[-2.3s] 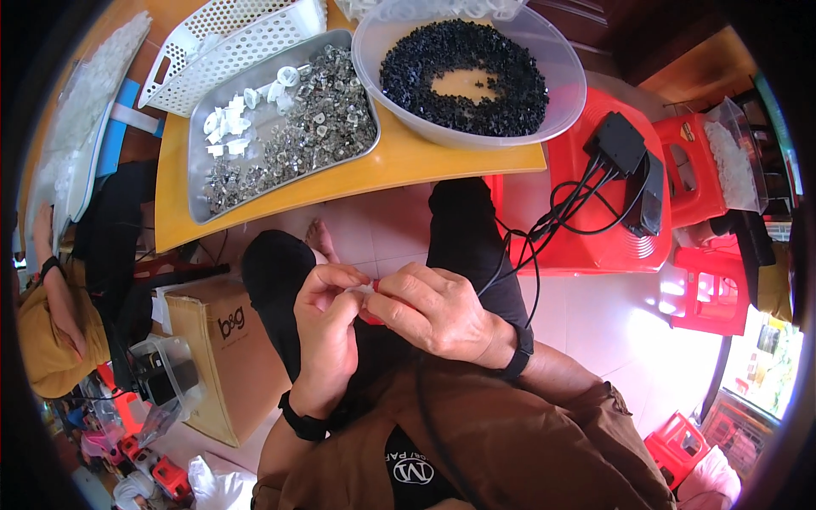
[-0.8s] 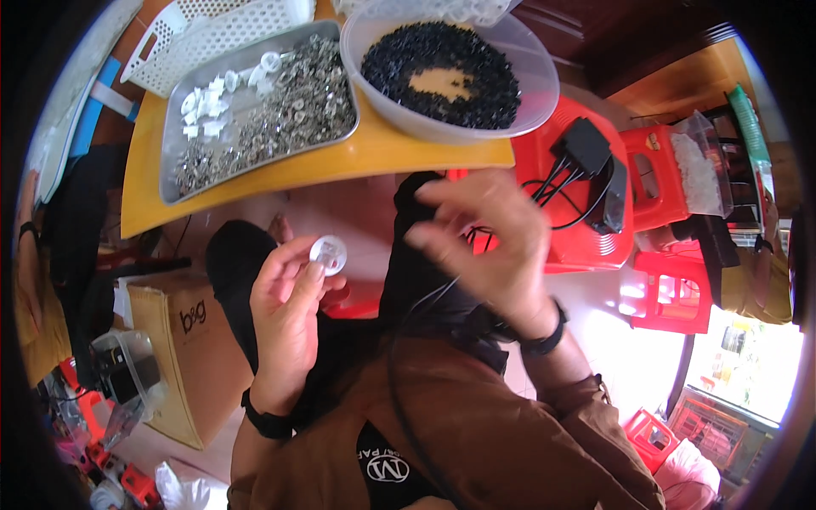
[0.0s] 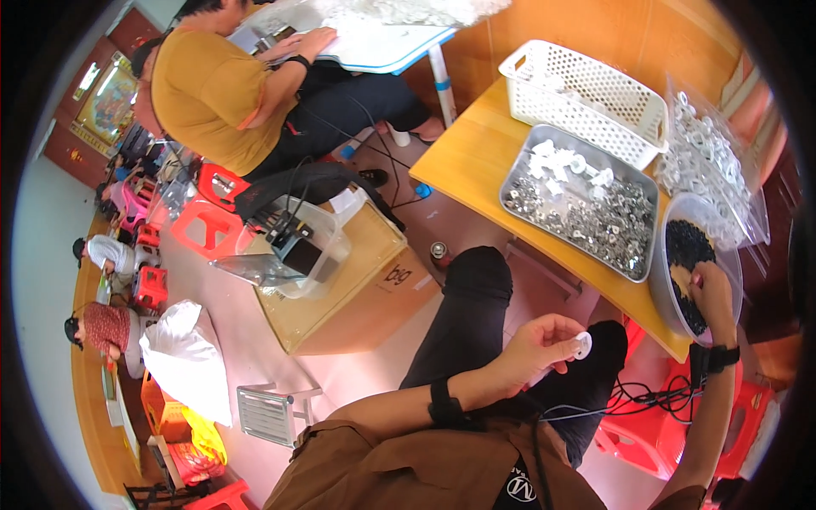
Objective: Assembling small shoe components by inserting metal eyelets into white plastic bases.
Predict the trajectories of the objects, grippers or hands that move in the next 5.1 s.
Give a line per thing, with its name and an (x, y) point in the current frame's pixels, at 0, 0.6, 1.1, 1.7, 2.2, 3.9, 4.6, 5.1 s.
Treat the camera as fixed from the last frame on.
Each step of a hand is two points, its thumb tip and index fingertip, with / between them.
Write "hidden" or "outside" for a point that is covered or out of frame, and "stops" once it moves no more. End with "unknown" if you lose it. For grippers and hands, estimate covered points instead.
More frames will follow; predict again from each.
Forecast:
round white plastic base: (580, 344) (595, 353) (588, 357) (590, 365) (592, 357) (589, 363) stops
left hand: (579, 343)/(582, 334) (591, 352)/(599, 340) (585, 354)/(589, 350) (588, 366)/(592, 359) (585, 359)/(591, 352) (581, 366)/(594, 346) stops
right hand: (696, 285)/(699, 283) (684, 352)/(688, 343) (595, 367)/(606, 357) (589, 375)/(598, 369) (588, 371)/(596, 363) (612, 369)/(617, 365) (608, 366)/(612, 362) (605, 360)/(607, 357)

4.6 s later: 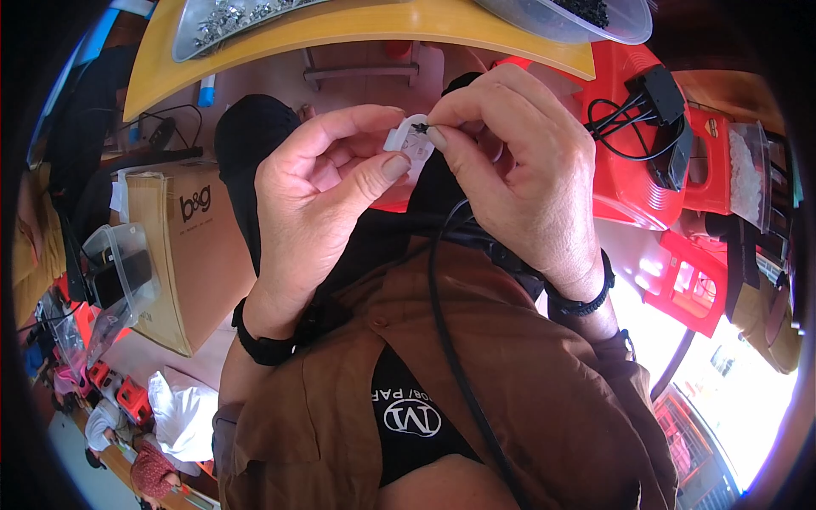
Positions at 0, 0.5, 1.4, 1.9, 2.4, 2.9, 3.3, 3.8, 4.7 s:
round white plastic base: (411, 144) (406, 144) (415, 119) (406, 129) (410, 124) (402, 134) (411, 127) (412, 129) (438, 135)
left hand: (402, 160)/(395, 114) (405, 160)/(395, 119) (397, 139)/(381, 112) (393, 136)/(369, 121) (391, 138)/(376, 121) (382, 152)/(392, 145) (392, 154)/(379, 127) (406, 161)/(395, 107) (415, 152)/(429, 135)
right hand: (452, 129)/(449, 119) (441, 122)/(433, 116) (431, 128)/(442, 102) (412, 136)/(433, 124) (436, 131)/(440, 115) (438, 140)/(433, 136) (444, 131)/(442, 110) (415, 141)/(433, 111) (444, 141)/(454, 121)

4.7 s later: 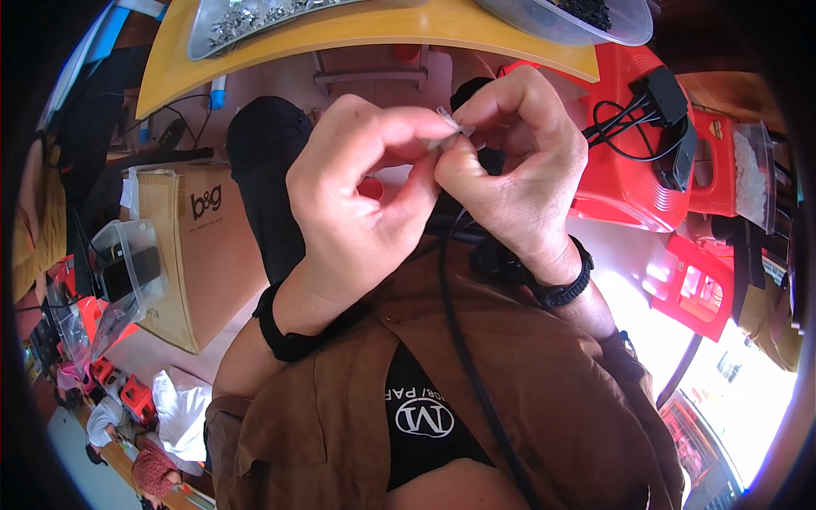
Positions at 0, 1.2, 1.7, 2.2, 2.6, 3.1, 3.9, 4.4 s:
round white plastic base: (449, 133) (410, 129) (408, 134) (416, 131) (423, 154) (467, 105) outside outside
left hand: (427, 149)/(441, 131) (403, 138)/(383, 103) (410, 146)/(389, 114) (406, 143)/(383, 102) (409, 162)/(398, 140) (367, 131)/(338, 91) (301, 124)/(295, 111) (300, 124)/(295, 113)
right hand: (455, 139)/(464, 119) (426, 146)/(437, 113) (433, 153)/(442, 149) (436, 154)/(462, 142) (431, 173)/(453, 156) (491, 110)/(487, 93) outside outside

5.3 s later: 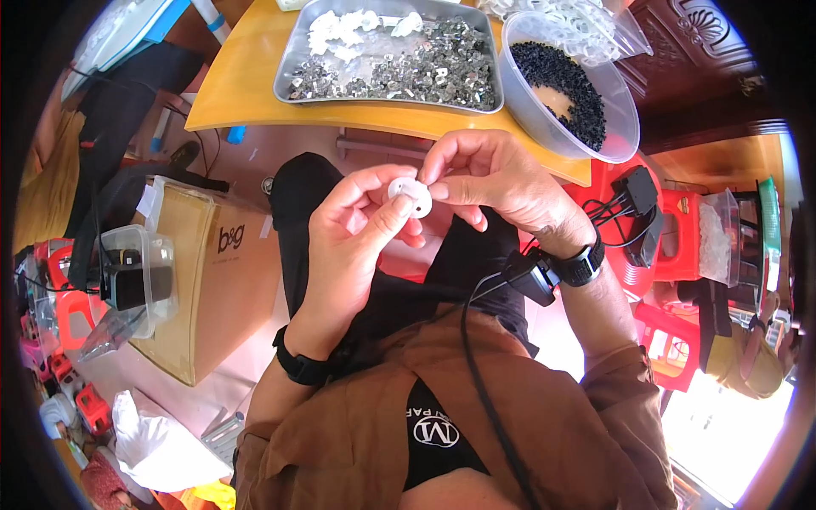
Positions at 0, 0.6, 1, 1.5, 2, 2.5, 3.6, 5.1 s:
round white plastic base: (409, 198) (361, 184) (368, 185) (423, 192) (452, 205) (467, 217) (455, 226) (455, 230)
small metal eyelet: hidden hidden (436, 89) (448, 204) (452, 212) (462, 223) (453, 232) hidden
left hand: (402, 196)/(405, 169) (354, 185)/(358, 169) (366, 187)/(364, 171) (426, 204)/(421, 167) (453, 225)/(449, 180) (458, 232)/(461, 188) (448, 230)/(446, 203) (450, 231)/(449, 214)
right hand: (432, 185)/(425, 180) (448, 71)/(446, 68) (438, 93)/(434, 88) (456, 202)/(457, 190) (462, 221)/(466, 209) (472, 230)/(479, 214) (463, 234)/(475, 224) (458, 231)/(469, 215)

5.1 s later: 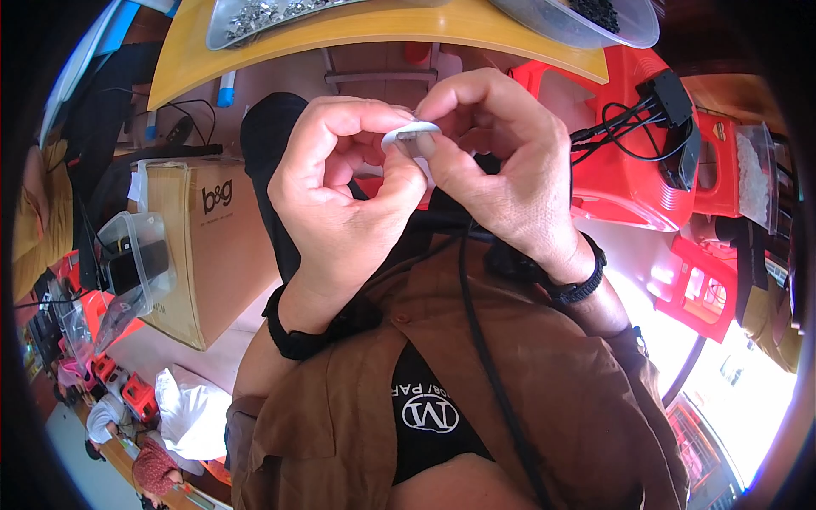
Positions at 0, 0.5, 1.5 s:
round white plastic base: (412, 138) (418, 130) (420, 122)
left hand: (408, 141)/(396, 117) (401, 131)/(404, 105) (406, 142)/(408, 92)
right hand: (417, 139)/(428, 115) (428, 143)/(429, 115) (436, 141)/(433, 112)

